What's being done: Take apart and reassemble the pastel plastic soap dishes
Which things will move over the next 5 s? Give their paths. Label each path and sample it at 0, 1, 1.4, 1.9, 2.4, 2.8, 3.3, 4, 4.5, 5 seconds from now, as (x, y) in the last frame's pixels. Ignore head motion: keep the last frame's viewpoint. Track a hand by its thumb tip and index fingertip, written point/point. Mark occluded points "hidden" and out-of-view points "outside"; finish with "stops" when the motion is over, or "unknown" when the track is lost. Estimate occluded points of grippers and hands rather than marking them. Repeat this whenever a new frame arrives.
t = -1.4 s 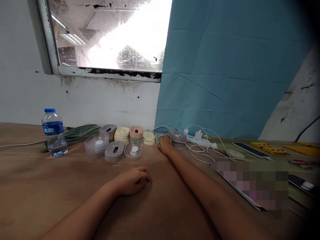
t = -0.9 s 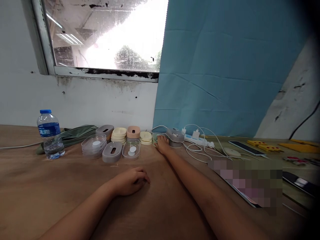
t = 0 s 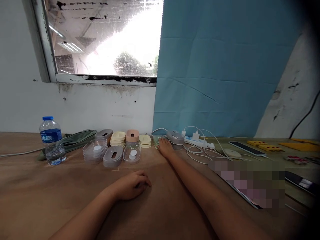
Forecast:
cream soap dish tray: (145, 139) (145, 137) (150, 153) (156, 182) (158, 189) (158, 191) (156, 189) stops
gray slotted soap dish body: (113, 156) (113, 156) (114, 153) (118, 142) (157, 176) (157, 178) stops
clear lid with round sticker: (132, 153) (132, 153) (132, 153) (132, 153) (132, 153) (132, 153) (132, 153) (131, 150) (139, 150) (155, 166)
left hand: (145, 186)/(152, 188) (136, 168)/(142, 168) (119, 163)/(121, 157) (124, 153)/(125, 149) (144, 186)/(150, 179) (142, 187)/(147, 181) (137, 169)/(143, 164) (128, 161)/(128, 160) (135, 157)/(131, 156) (142, 167)/(141, 164)
right hand: (157, 145)/(158, 140) (145, 141)/(146, 138) (162, 164)/(159, 162) (171, 191)/(167, 182) (170, 191)/(163, 164) (170, 195)/(159, 173) (171, 200)/(158, 177) (171, 197)/(158, 178) (171, 186)/(164, 164) (171, 179)/(164, 162)

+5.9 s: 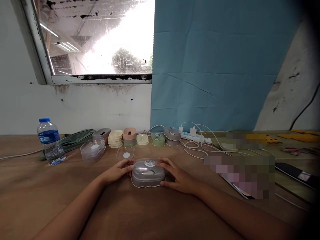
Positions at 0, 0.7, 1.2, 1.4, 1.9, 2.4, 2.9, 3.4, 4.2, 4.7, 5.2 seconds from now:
cream soap dish tray: (149, 184) (150, 194) (152, 197) (154, 186) (153, 150) hidden hidden hidden hidden hidden hidden
gray slotted soap dish body: (149, 175) (151, 183) (153, 186) (155, 177) (154, 146) (156, 134) (159, 134) stops
clear lid with round sticker: (149, 168) (152, 177) (154, 180) (155, 171) (154, 142) (157, 130) (159, 130) stops
cream soap dish tray: (142, 139) (142, 139) (142, 139) (142, 139) (142, 139) (142, 139) (141, 140) (151, 168) (154, 174) (158, 181) (154, 181)
pink slotted soap dish body: (130, 133) (130, 133) (130, 133) (130, 133) (130, 133) (130, 133) (130, 133) (130, 133) (131, 131) (153, 170) (154, 171)
left hand: (135, 166)/(138, 163) (136, 173)/(140, 170) (137, 176)/(141, 171) (137, 171)/(139, 166) (125, 161)/(129, 159) (123, 160)/(127, 158) (120, 158)/(124, 157) (116, 156)/(119, 155) (133, 137)/(135, 135) (138, 178)/(144, 177) (143, 182)/(146, 172)
right hand: (162, 184)/(155, 165) (167, 206)/(152, 178) (168, 208)/(152, 181) (167, 195)/(154, 171) (156, 155)/(153, 142) (153, 134)/(154, 129) (139, 147)/(139, 143) (164, 178)/(161, 173) (170, 186)/(163, 170) (169, 188)/(160, 162) (170, 184)/(159, 170)

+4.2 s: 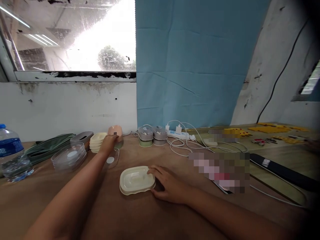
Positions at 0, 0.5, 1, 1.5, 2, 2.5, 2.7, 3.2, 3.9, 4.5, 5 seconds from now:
cream soap dish tray: (137, 180) (140, 188) (137, 189) (135, 188) (132, 194) (132, 194) (132, 194) (132, 194) (132, 194) (132, 195) (133, 197)
pink slotted soap dish body: (115, 133) (136, 175) (137, 176) (136, 177) (133, 181) (133, 181) (133, 181) (133, 181) (133, 181) (132, 183) (134, 185)
clear lid with round sticker: (111, 159) (111, 159) (111, 159) (110, 158) (107, 151) (131, 162) (131, 163) (132, 166) (132, 169) (132, 174) (134, 177)
left hand: (117, 139)/(120, 138) (118, 187)/(126, 185) (125, 191)/(129, 178) (108, 168)/(114, 160) (106, 163)/(103, 162) (115, 167)/(115, 165) (115, 166)/(117, 160) (118, 173)/(119, 161) (118, 170)/(119, 159) (119, 173)/(120, 169) (120, 171)/(122, 166)
right hand: (154, 191)/(147, 174) (153, 193)/(143, 166) (154, 189)/(143, 175) (154, 189)/(143, 177) (156, 190)/(143, 181) (155, 189)/(143, 168) (155, 188)/(144, 167) (155, 185)/(145, 168) (156, 185)/(147, 170) (153, 185)/(145, 171) (156, 191)/(145, 179)

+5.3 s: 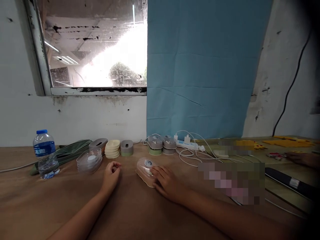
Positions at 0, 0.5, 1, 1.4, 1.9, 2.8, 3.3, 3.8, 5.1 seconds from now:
cream soap dish tray: (147, 182) (140, 156) hidden hidden hidden hidden hidden hidden hidden
pink slotted soap dish body: (148, 174) (140, 151) stops
clear lid with round sticker: (149, 167) (140, 146) stops
gray slotted soap dish body: (127, 146) (127, 146) (125, 146) (128, 141) (135, 149) (154, 166) (145, 187) (145, 188) (145, 190)
cream soap dish tray: (113, 144) (113, 144) (113, 144) (113, 144) (115, 144) (147, 192) (145, 200) stops
clear lid with round sticker: (90, 159) (90, 159) (90, 159) (90, 159) (90, 159) (90, 159) (90, 159) (90, 157) (135, 165)
left hand: (121, 167)/(120, 166) (116, 167)/(116, 166) (117, 167)/(117, 166) (115, 165)/(117, 163) (116, 147)/(117, 148) (129, 197)/(136, 192) (112, 173)/(116, 167) (89, 165)/(91, 163) (124, 158)/(123, 160)
right hand: (155, 183)/(149, 171) (137, 155)/(137, 150) (127, 151)/(127, 147) (131, 151)/(130, 148) unknown

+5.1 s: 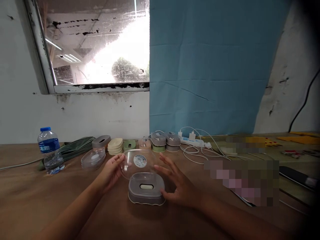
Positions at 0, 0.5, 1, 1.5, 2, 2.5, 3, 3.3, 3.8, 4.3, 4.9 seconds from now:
gray slotted soap dish body: (147, 188) (147, 188) (146, 189) (147, 186) (138, 142) (145, 141) stops
clear lid with round sticker: (137, 163) (146, 178) (147, 181) (148, 178) (139, 137) (145, 137) stops
green slotted soap dish body: (130, 145) (130, 145) (130, 145) (130, 145) (130, 145) (130, 145) (125, 149) (138, 171) (154, 182) (162, 173) (162, 171)
cream soap dish tray: (115, 143) (115, 143) (115, 143) (115, 143) (115, 143) (115, 143) (115, 143) (115, 143) (118, 143) (134, 152) (158, 192)
left hand: (125, 156)/(125, 157) (130, 165)/(137, 170) (134, 188)/(140, 171) (133, 190)/(137, 168) (112, 161)/(110, 158) (109, 164)/(107, 161) (105, 162)/(104, 159) (111, 159)/(111, 157) (119, 146)/(120, 146) (130, 162)/(130, 160) (137, 192)/(144, 180)
right hand: (162, 188)/(154, 168) (161, 197)/(152, 176) (163, 205)/(153, 179) (162, 208)/(153, 179) (139, 152)/(140, 141) (131, 146)/(132, 141) (125, 155)/(126, 151) (149, 185)/(144, 175) (174, 198)/(162, 186) (175, 190)/(171, 175) (173, 184)/(173, 175)

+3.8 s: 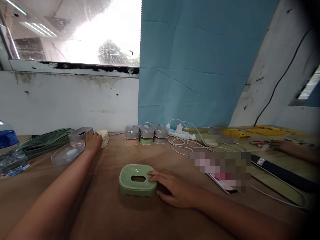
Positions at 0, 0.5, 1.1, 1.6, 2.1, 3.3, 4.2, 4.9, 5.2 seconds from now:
green slotted soap dish body: (138, 179) (147, 169) (149, 166) (143, 181) (144, 181) (144, 181) (143, 183) stops
cream soap dish tray: (102, 135) (119, 145) (143, 190) (143, 198) (143, 198) (142, 198) stops
clear lid with round sticker: (69, 154) (69, 154) (69, 154) (69, 154) (70, 152) (71, 153) (72, 152) (68, 142) (82, 135)
left hand: (102, 139)/(103, 140) (113, 158)/(113, 155) (118, 193)/(128, 178) (96, 159)/(99, 154) (74, 156)/(72, 154) (73, 156)/(74, 153) (73, 157)/(74, 154) (66, 151)/(68, 148) (80, 148)/(71, 146)
right hand: (160, 194)/(148, 182) (161, 187)/(158, 170) (159, 179)/(160, 170) (160, 203)/(154, 182) (162, 203)/(154, 184) (164, 199)/(155, 184) (165, 199)/(155, 186) stops

